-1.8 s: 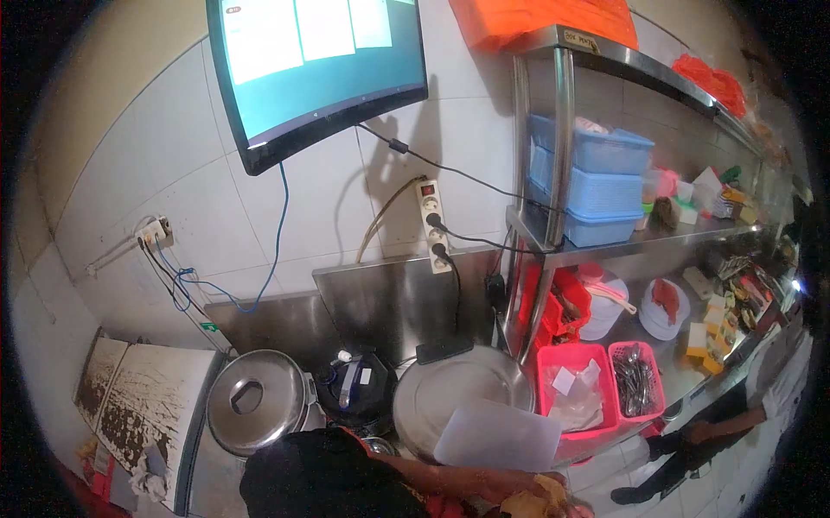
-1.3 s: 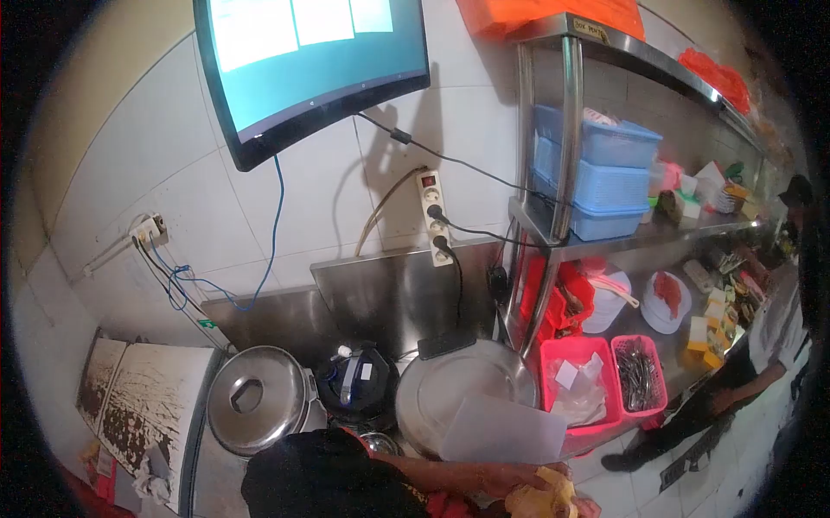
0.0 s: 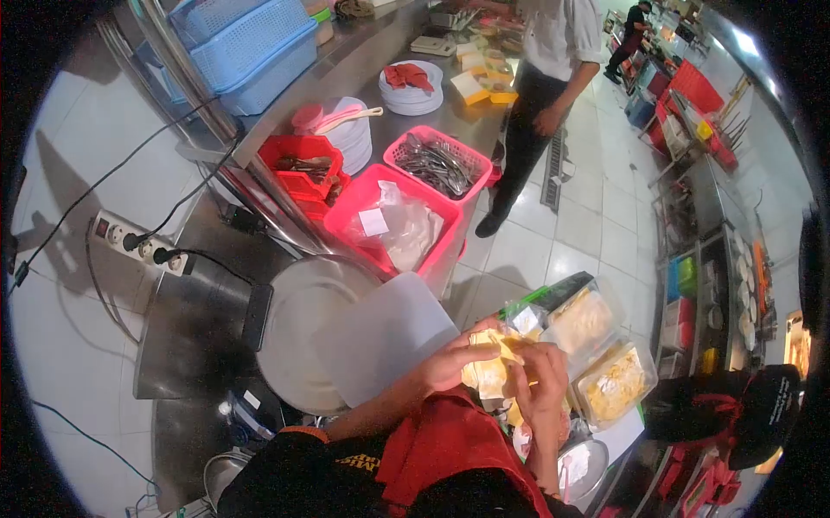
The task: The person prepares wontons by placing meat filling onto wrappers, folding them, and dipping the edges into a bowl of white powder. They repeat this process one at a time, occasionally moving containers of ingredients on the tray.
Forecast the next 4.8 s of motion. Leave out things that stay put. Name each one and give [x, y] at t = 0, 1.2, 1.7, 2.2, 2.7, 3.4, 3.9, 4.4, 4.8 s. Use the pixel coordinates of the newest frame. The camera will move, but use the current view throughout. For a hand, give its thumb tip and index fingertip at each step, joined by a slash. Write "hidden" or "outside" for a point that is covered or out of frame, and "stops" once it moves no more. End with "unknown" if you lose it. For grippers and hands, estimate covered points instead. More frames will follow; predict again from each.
stack of yellow wonton wrappers: [493, 365] [531, 404] [537, 431] [525, 425] [574, 467] [594, 475] [596, 482] [596, 475] [598, 475]
left hand: [498, 348]/[509, 331] [533, 389]/[543, 380] [528, 406]/[534, 393] [527, 415]/[535, 387] [575, 457]/[586, 432] [599, 467]/[607, 452] [604, 473]/[603, 470] [606, 462]/[602, 464] [608, 465]/[600, 467]
right hand: [516, 364]/[521, 351] [556, 400]/[566, 389] [571, 450]/[581, 442] [601, 456]/[605, 450] [613, 431]/[615, 428] [610, 483]/[619, 477] [607, 493]/[619, 484] [602, 490]/[614, 480] [597, 492]/[608, 485]

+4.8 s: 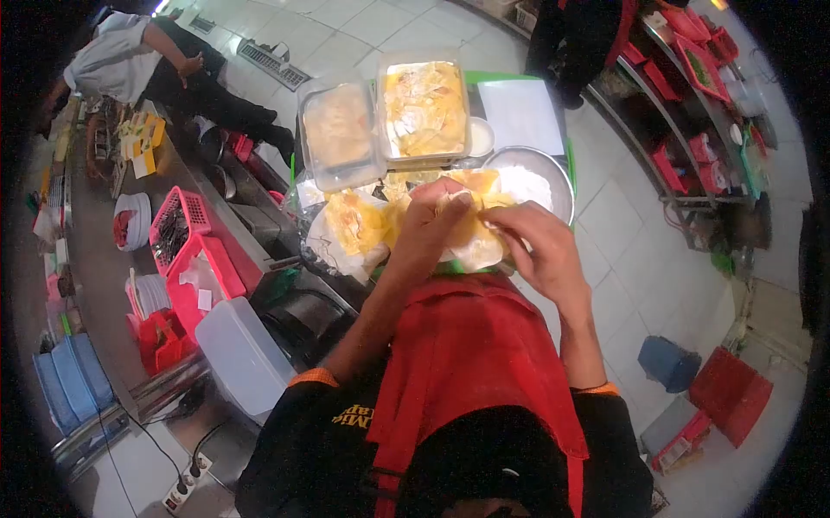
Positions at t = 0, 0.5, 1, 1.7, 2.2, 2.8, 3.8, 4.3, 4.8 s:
stack of yellow wonton wrappers: [469, 220] [459, 225] [447, 232] [435, 199] [426, 244] [412, 237] [359, 244] [346, 262] [384, 234]
pink plastic spoon: [537, 217] [537, 217] [537, 217] [537, 217] [537, 217] [526, 207] [450, 108] [440, 118] [525, 223]
folded yellow wonton: hidden [476, 257] [457, 253] [458, 252] hidden hidden hidden hidden hidden
left hand: [465, 195]/[468, 203] [477, 225]/[474, 228] [421, 200]/[445, 204] [417, 206]/[427, 206] [395, 225]/[419, 218] [376, 227]/[385, 213] [332, 243]/[342, 224] [321, 264]/[331, 245] [371, 225]/[376, 213]
right hand: [503, 234]/[497, 214] [491, 234]/[491, 206] [478, 233]/[477, 210] [484, 237]/[486, 201] [442, 231]/[432, 196] [540, 212]/[543, 211] [483, 106]/[483, 102] [472, 101]/[473, 94] [558, 214]/[558, 206]

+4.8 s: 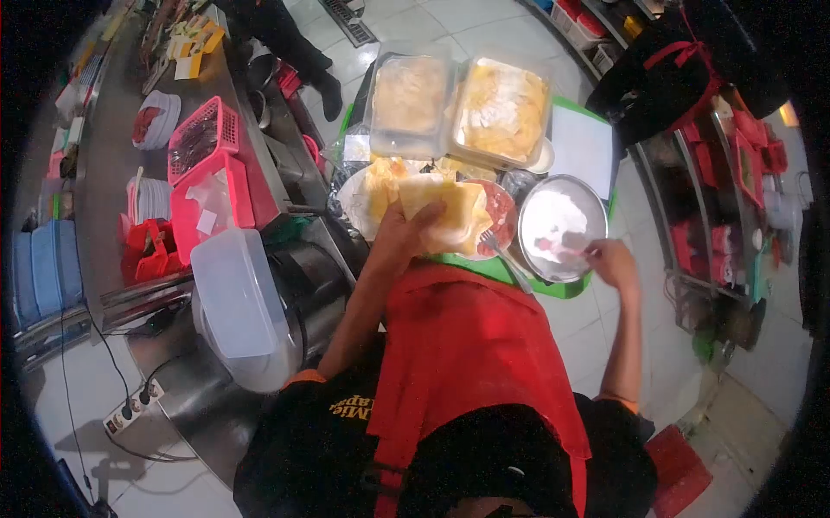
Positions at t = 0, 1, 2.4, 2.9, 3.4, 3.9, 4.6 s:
stack of yellow wonton wrappers: [444, 215] [414, 202] [451, 210] [463, 209] stops
pink plastic spoon: [565, 250] [582, 236] stops
folded yellow wonton: hidden hidden hidden [472, 218] [475, 216] [475, 224] [488, 225]
left hand: [437, 201]/[440, 192] [397, 203]/[404, 186] [430, 203]/[434, 163] [461, 197]/[470, 183] [456, 192]/[466, 182] [473, 196]/[470, 187] [476, 209]/[474, 192]
right hand: [592, 252]/[593, 245] [538, 78]/[532, 64] [518, 192]/[514, 176] [508, 209]/[500, 189] [510, 203]/[509, 180] [505, 216]/[492, 194] [498, 207]/[489, 181]

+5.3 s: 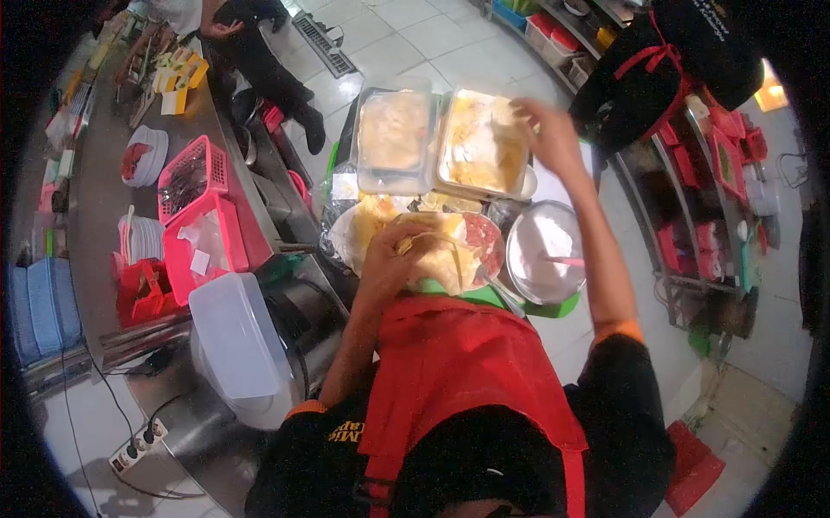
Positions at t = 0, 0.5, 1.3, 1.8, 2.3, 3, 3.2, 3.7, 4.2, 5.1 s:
stack of yellow wonton wrappers: [434, 251] [407, 253] [414, 235] [453, 237] [391, 218] [408, 226] [427, 226] [429, 237] [427, 236] [440, 235]
folded yellow wonton: hidden hidden hidden [465, 217] [509, 192] [489, 123] stops
left hand: [432, 242]/[434, 237] [396, 246]/[397, 245] [402, 225]/[406, 220] [457, 217]/[458, 214] [369, 214]/[371, 201] [390, 215]/[390, 188] [418, 209]/[425, 185] [415, 204]/[429, 207] [410, 210]/[422, 213] [444, 222]/[445, 220]
right hand: [518, 125]/[512, 106] [522, 105]/[513, 90] [475, 127]/[466, 107] [475, 215]/[466, 186] [521, 162]/[520, 132] [445, 193]/[437, 172] [460, 213]/[452, 193] [467, 227]/[450, 210] [469, 221]/[469, 188] [470, 231]/[474, 213]

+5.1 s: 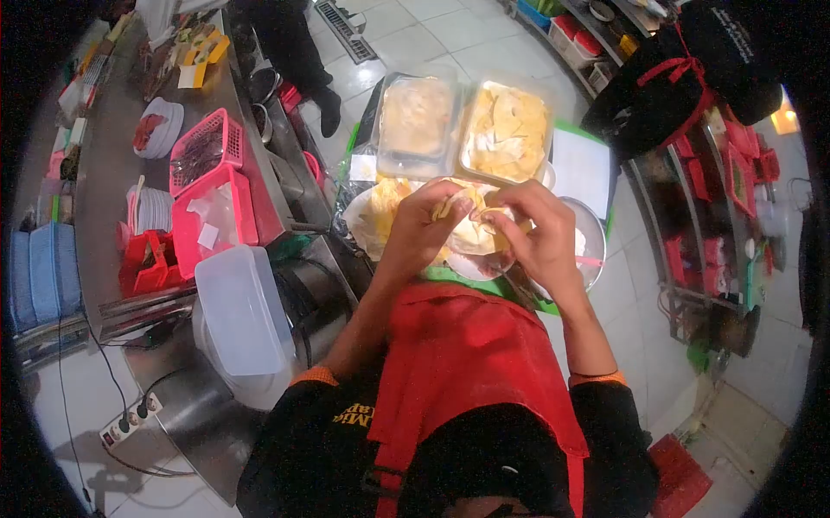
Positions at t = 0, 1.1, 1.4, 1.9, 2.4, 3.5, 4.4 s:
stack of yellow wonton wrappers: [464, 218] [429, 194] [404, 192] [395, 213] [449, 203] [469, 220] [478, 218]
folded yellow wonton: [476, 227] [487, 206] [505, 128] [513, 123] stops
left hand: [470, 205]/[471, 203] [412, 184]/[425, 179] [389, 188]/[390, 178] [386, 206]/[381, 183] [435, 194]/[435, 163] [457, 185]/[476, 190] [482, 208]/[481, 192]
right hand: [497, 214]/[502, 197] [520, 193]/[529, 161] [519, 123]/[521, 105] [569, 157]/[566, 152] [576, 160]/[576, 149] [511, 212]/[494, 193] [506, 216]/[508, 185]

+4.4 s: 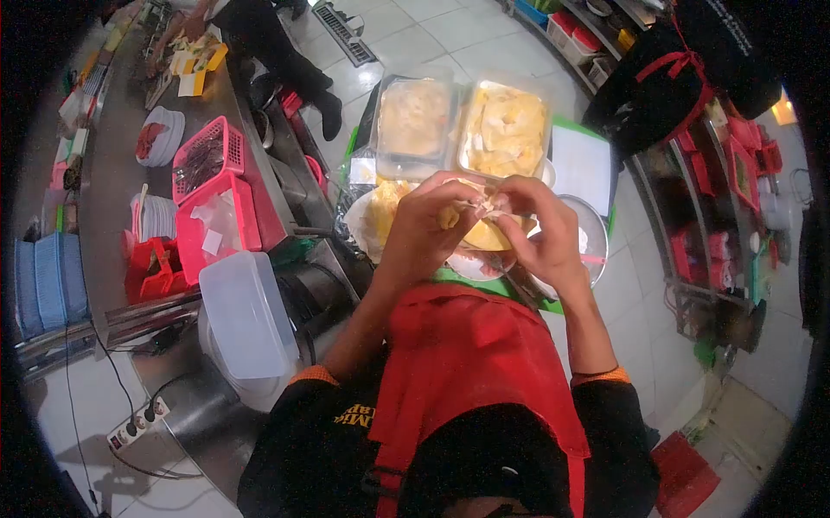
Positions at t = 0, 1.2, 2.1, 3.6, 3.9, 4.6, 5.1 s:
stack of yellow wonton wrappers: [472, 220] [409, 219] [428, 212] [430, 215] [442, 212] [438, 221] [450, 207]
folded yellow wonton: [486, 223] [501, 138] [498, 140] [482, 134] stops
left hand: [476, 209]/[474, 194] [389, 201]/[390, 183] [408, 189]/[415, 176] [408, 202]/[417, 175] [429, 197]/[437, 173] [427, 189]/[447, 196] [450, 190]/[453, 180]
right hand: [501, 217]/[501, 186] [568, 137]/[568, 126] [516, 132]/[515, 124] [504, 138]/[501, 113] [476, 193]/[469, 166] [474, 212]/[461, 197] [483, 219]/[468, 198]

